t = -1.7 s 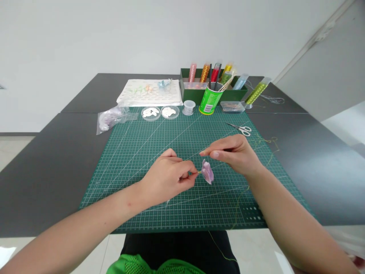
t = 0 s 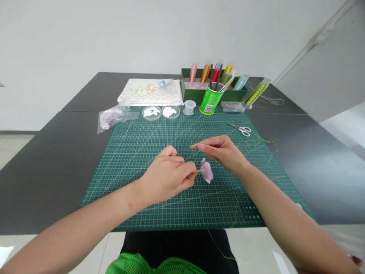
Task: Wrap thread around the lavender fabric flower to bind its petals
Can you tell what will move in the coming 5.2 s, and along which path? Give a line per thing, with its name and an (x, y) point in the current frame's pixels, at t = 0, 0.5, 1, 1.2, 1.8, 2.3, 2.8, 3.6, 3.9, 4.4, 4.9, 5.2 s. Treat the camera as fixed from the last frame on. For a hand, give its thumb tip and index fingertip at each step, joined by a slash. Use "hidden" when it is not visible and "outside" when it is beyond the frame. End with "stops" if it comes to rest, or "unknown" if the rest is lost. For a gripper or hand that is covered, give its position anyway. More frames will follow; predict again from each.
lavender fabric flower on a wire stem: (206, 171) (196, 148) (190, 141) (187, 136) (191, 141) (193, 140) (194, 140) (186, 134) (185, 138) (204, 168) (200, 158) (196, 152)
thin yellow-green thread: (191, 150) (189, 160) (188, 155) (194, 146) (186, 150) (190, 147) (190, 148) (189, 148) (192, 158) (198, 150) (207, 168) (210, 172)
left hand: (193, 169)/(188, 177) (183, 151)/(183, 157) (183, 145)/(184, 149) (181, 142)/(184, 145) (185, 146)/(188, 150) (189, 149)/(187, 155) (191, 149)/(191, 156) (184, 143)/(183, 148) (180, 145)/(179, 152) (191, 169)/(189, 175) (191, 164)/(187, 171) (189, 157)/(185, 166)
right hand: (196, 146)/(189, 149) (194, 160)/(193, 165) (195, 153)/(189, 158) (198, 139)/(195, 149) (188, 151)/(181, 143) (189, 146)/(185, 144) (191, 146)/(187, 147) (191, 148)/(192, 153) (197, 161)/(194, 165) (203, 147)/(197, 150) (214, 163)/(206, 167) (216, 169)/(211, 171)

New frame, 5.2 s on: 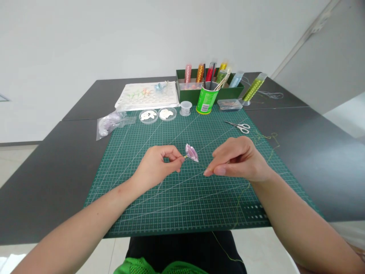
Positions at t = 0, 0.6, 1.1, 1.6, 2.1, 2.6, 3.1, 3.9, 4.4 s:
lavender fabric flower on a wire stem: (192, 153) (207, 177) (199, 158) (179, 137) (189, 153) (205, 174) (193, 150) (183, 138) (182, 137)
thin yellow-green thread: (203, 174) (191, 149) (188, 153) (187, 162) (190, 163) (188, 149) (188, 153) (187, 149) (188, 147)
left hand: (185, 158)/(182, 167) (191, 178)/(188, 185) (183, 160)/(184, 168) (169, 142)/(170, 147) (179, 157)/(178, 161) (192, 172)/(189, 179) (178, 154)/(179, 161) (174, 146)/(179, 148) (174, 145)/(181, 147)
right hand: (208, 169)/(204, 172) (194, 146)/(190, 147) (189, 151)/(187, 156) (189, 164)/(188, 167) (195, 165)/(190, 166) (192, 147)/(187, 147) (187, 154)/(186, 158) (191, 145)/(190, 152) (189, 147)/(182, 132)

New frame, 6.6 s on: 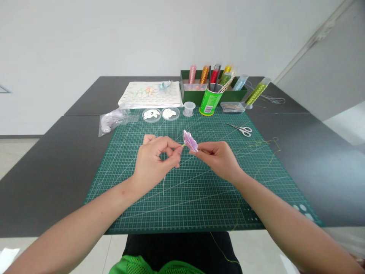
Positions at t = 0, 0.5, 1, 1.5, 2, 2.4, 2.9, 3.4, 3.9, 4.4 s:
lavender fabric flower on a wire stem: (190, 142) (181, 131) (192, 150) (202, 171) (201, 167) (203, 170) (209, 176) (188, 139) (185, 134) (193, 150)
thin yellow-green thread: (189, 152) (187, 157) (191, 158) (194, 154) (198, 162) (198, 158) (195, 154) (192, 155) (190, 157) (192, 163)
left hand: (179, 147)/(179, 155) (174, 138)/(174, 145) (183, 155)/(180, 162) (186, 173)/(185, 180) (188, 169)/(187, 175) (189, 172)/(187, 178) (193, 172)/(192, 180) (176, 145)/(178, 151) (178, 142)/(179, 149) (184, 156)/(184, 162)
right hand: (189, 151)/(188, 157) (193, 161)/(187, 160) (198, 163)/(192, 162) (198, 153)/(194, 156) (197, 161)/(198, 166) (198, 156)/(199, 162) (195, 151)/(196, 155) (196, 155)/(191, 158) (194, 161)/(190, 163) (197, 168)/(191, 167)

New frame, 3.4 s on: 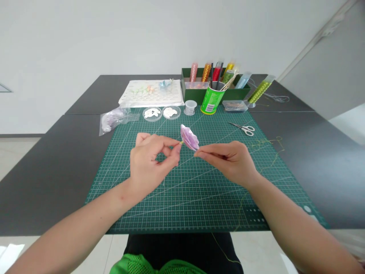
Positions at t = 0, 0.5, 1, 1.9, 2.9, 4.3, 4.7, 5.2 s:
lavender fabric flower on a wire stem: (189, 139) (186, 134) (194, 149) (209, 174) (193, 143) (208, 171) (203, 155) (192, 142)
thin yellow-green thread: (193, 155) (192, 157) (194, 163) (193, 153) (191, 158) (192, 153) (193, 157) (189, 160)
left hand: (177, 145)/(179, 151) (180, 141)/(180, 148) (185, 156)/(185, 162) (192, 173)/(191, 181) (183, 149)/(184, 155) (199, 176)/(194, 183) (195, 162)/(190, 170) (185, 148)/(185, 152)
right hand: (198, 155)/(193, 158) (196, 161)/(191, 163) (199, 168)/(193, 167) (195, 151)/(192, 153) (193, 158)/(191, 162) (224, 127)/(191, 152) (214, 127)/(196, 159) (213, 135)/(189, 161)

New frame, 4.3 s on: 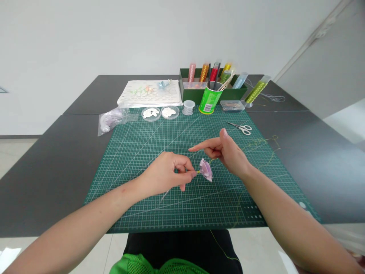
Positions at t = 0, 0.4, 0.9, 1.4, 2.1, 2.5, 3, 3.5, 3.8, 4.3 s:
lavender fabric flower on a wire stem: (206, 170) (201, 154) (190, 141) (183, 135) (191, 142) (194, 140) (191, 141) (191, 141) (189, 139) (185, 136)
thin yellow-green thread: (190, 152) (192, 155) (187, 158) (208, 147) (188, 149) (190, 148) (189, 149) (188, 148) (187, 146) (187, 154)
left hand: (197, 174)/(192, 181) (193, 161)/(188, 169) (183, 147)/(183, 151) (179, 141)/(180, 146) (187, 149)/(187, 155) (188, 151)/(188, 155) (190, 149)/(188, 155) (190, 149)/(189, 155) (187, 148)/(187, 152) (181, 145)/(181, 150)
right hand: (221, 126)/(189, 150) (211, 126)/(194, 158) (210, 134)/(188, 160) (209, 132)/(208, 129) (186, 148)/(183, 145) (190, 146)/(186, 149) (189, 148)/(189, 153) (188, 148)/(188, 154) (188, 146)/(188, 152) (192, 157)/(188, 159)

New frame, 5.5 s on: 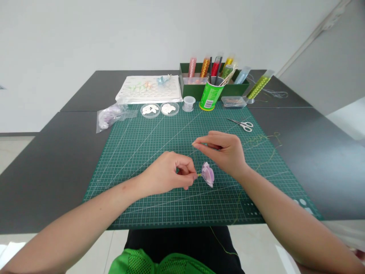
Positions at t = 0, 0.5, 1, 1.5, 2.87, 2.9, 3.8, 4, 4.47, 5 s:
lavender fabric flower on a wire stem: (208, 174) (198, 147) (178, 125) (191, 147) (202, 172) (202, 174) (190, 150) (192, 153) (203, 175) (204, 176)
thin yellow-green thread: (193, 146) (192, 151) (187, 152) (191, 152) (193, 153) (193, 153) (198, 160) (198, 159) (192, 155) (192, 152)
left hand: (195, 179)/(192, 185) (189, 155)/(184, 161) (174, 135)/(171, 141) (180, 154)/(177, 160) (189, 177)/(187, 181) (190, 179)/(187, 183) (184, 156)/(179, 160) (185, 160)/(180, 164) (191, 179)/(188, 184) (192, 180)/(187, 185)
right hand: (195, 144)/(192, 147) (189, 147)/(190, 153) (192, 154)/(186, 159) (197, 153)/(193, 154) (194, 151)/(193, 155) (194, 151)/(193, 154) (198, 161)/(198, 162) (197, 161)/(197, 162) (192, 153)/(192, 156) (192, 150)/(192, 153)

